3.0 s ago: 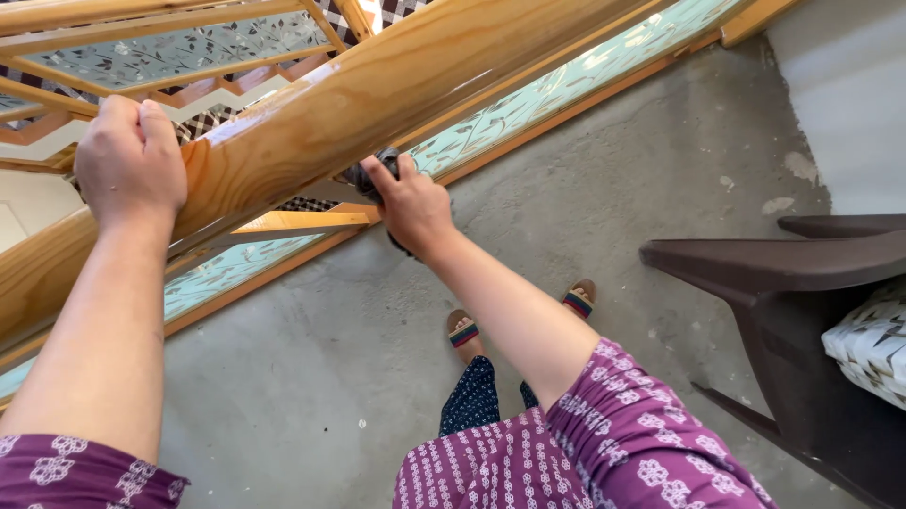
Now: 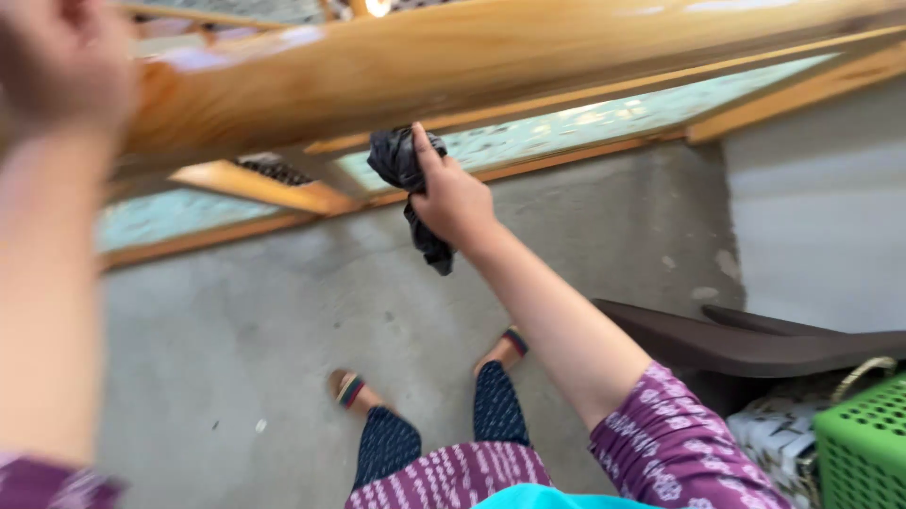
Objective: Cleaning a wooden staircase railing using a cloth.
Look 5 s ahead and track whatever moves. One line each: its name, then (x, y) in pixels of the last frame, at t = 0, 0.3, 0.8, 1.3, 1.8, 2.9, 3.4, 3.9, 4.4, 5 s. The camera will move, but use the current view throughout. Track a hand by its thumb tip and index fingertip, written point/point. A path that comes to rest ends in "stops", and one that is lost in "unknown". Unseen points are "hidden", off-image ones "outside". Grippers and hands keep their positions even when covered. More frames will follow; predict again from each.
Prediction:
dark grey cleaning cloth: (409, 177) (251, 308) (42, 281) (132, 190) outside outside outside outside outside outside
left hand: (78, 29)/(94, 31) (145, 344)/(86, 318) (96, 289)/outside (144, 197)/(124, 147) outside outside (2, 221)/outside outside outside outside
right hand: (420, 192)/(420, 126) (245, 316)/(251, 250) outside outside outside outside outside outside outside outside

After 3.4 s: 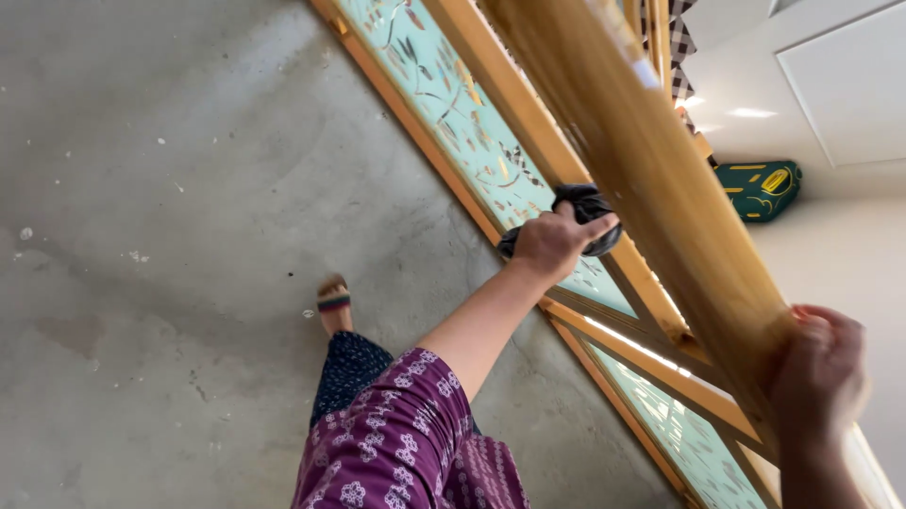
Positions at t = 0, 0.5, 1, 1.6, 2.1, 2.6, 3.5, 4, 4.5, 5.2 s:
dark grey cleaning cloth: (578, 221) (479, 56) outside outside (540, 210) (601, 281) (517, 149) outside outside outside
left hand: (575, 230)/(613, 214) (480, 96)/(509, 41) outside (422, 13)/outside (541, 248)/(570, 207) (596, 315)/(639, 279) (502, 188)/(538, 139) outside outside outside
right hand: (820, 321)/(801, 322) outside outside outside outside (790, 216)/(800, 212) (761, 203)/(753, 215) (804, 268)/(782, 271) outside outside

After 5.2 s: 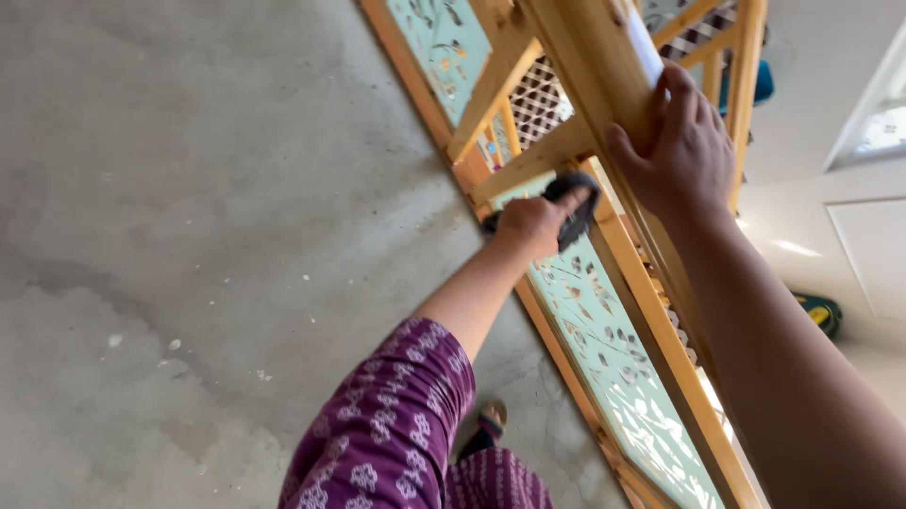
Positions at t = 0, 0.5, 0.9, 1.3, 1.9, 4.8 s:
dark grey cleaning cloth: (563, 208) (461, 40) (481, 25) outside outside hidden
left hand: (543, 239)/(578, 184) (466, 88)/(466, 17) (467, 47)/outside outside outside unknown
right hand: (615, 134)/(670, 70) (614, 141)/(676, 70) (627, 161)/(686, 78) outside outside outside

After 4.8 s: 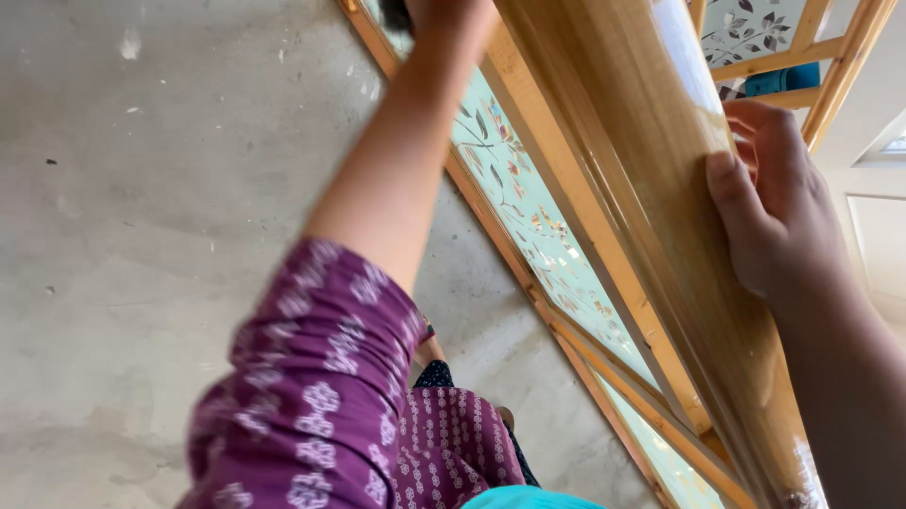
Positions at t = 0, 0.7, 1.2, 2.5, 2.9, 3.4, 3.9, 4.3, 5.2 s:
dark grey cleaning cloth: hidden (561, 276) (585, 498) outside (456, 217) hidden hidden hidden hidden
right hand: (716, 152)/(728, 110) (704, 156)/(719, 126) (783, 306)/(774, 277) outside/(875, 459) unknown

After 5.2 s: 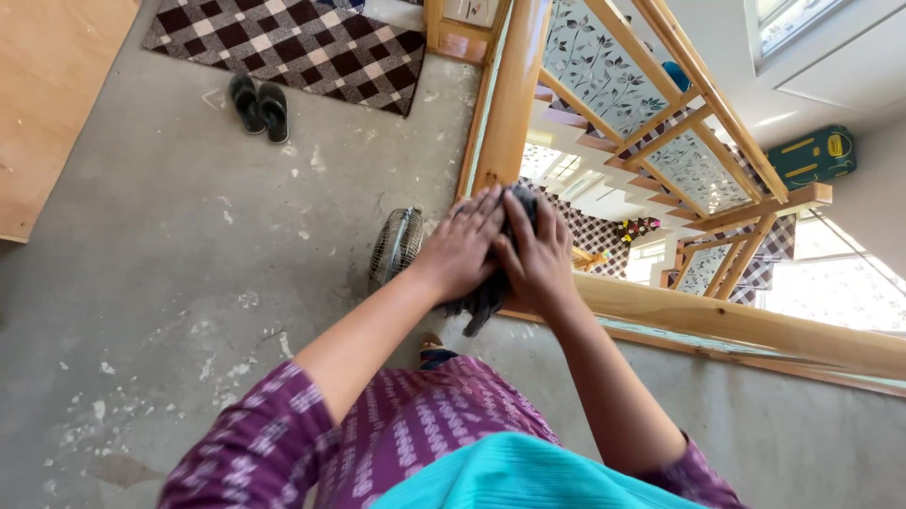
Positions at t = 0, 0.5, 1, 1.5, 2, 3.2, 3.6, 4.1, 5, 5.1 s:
dark grey cleaning cloth: (498, 257) (474, 247) (275, 200) (332, 145) (386, 13) (483, 233) (480, 226) (487, 193) (523, 28) (528, 9)
left hand: (499, 250)/(502, 199) (481, 246)/(478, 192) (268, 177)/(284, 173) (285, 141)/(316, 121) (359, 49)/(399, 17) (493, 220)/(521, 238) (483, 241)/(506, 247) (490, 200)/(513, 211) (530, 15)/(549, 37) outside/(554, 17)
right hand: (500, 241)/(511, 199) (488, 221)/(493, 188) (313, 215)/(326, 165) (363, 154)/(386, 138) outside (454, 235)/(435, 251) (473, 232)/(454, 257) (478, 197)/(463, 213) (514, 30)/(496, 52) (519, 10)/(502, 35)

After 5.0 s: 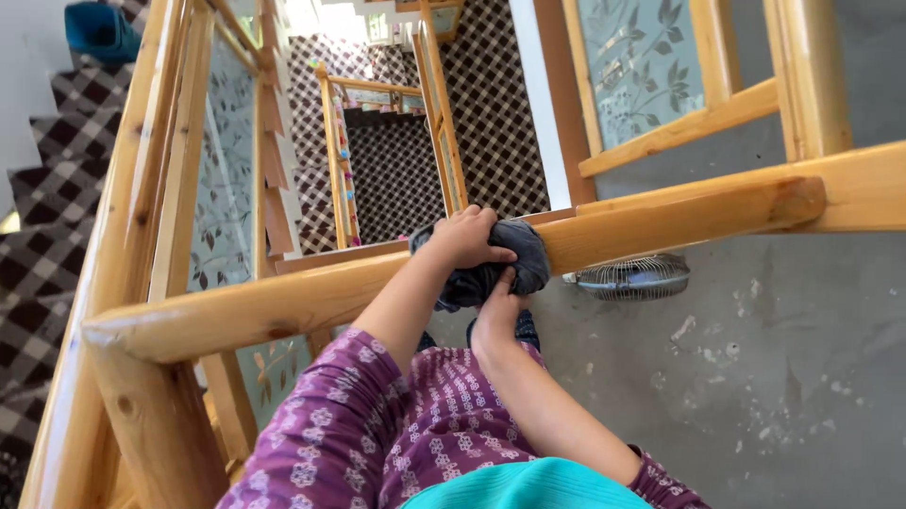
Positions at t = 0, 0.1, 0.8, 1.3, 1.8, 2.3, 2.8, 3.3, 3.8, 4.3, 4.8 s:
dark grey cleaning cloth: (495, 260) (466, 265) (257, 301) (247, 311) (530, 252) (730, 223) (752, 214) (583, 238) (342, 279) (254, 287) (515, 242)
left hand: (512, 259)/(488, 222) (482, 265)/(459, 226) (263, 308)/(234, 271) (268, 300)/(230, 272) (559, 253)/(527, 214) (756, 213)/(725, 177) (778, 200)/(752, 179) (597, 223)/(575, 203) (326, 266)/(302, 252) (230, 278)/(202, 256) (533, 230)/(511, 203)
right hand: (512, 270)/(516, 279) (482, 275)/(490, 282) (265, 313)/(244, 304) (270, 311)/(260, 306) (550, 266)/(530, 262) (739, 229)/(707, 231) (798, 224)/(727, 221) (622, 242)/(577, 241) (384, 269)/(356, 269) (299, 285)/(269, 289) (562, 241)/(546, 240)

